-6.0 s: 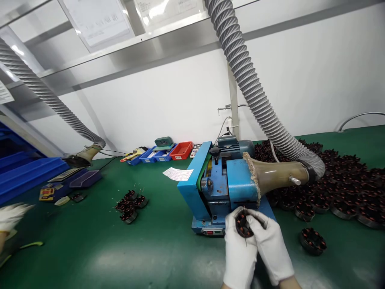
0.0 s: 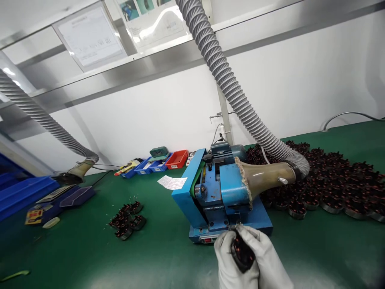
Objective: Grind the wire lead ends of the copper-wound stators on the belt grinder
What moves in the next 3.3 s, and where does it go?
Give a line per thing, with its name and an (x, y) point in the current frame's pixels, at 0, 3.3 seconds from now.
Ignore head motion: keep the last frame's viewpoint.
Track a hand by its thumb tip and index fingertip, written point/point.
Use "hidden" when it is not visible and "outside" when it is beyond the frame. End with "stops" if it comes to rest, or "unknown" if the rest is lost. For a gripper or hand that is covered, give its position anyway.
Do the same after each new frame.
right hand: (238, 229)/(233, 230) (246, 246)/(246, 229)

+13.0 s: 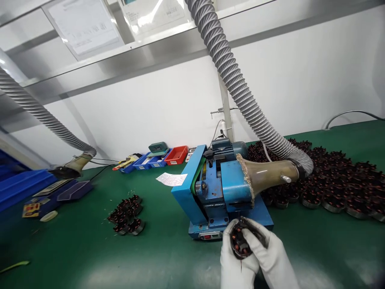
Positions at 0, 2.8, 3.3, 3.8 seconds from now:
copper-wound black stator: hidden (292, 238) (272, 242) (249, 247)
right hand: (243, 229)/(239, 221) (284, 236)/(284, 242) unknown

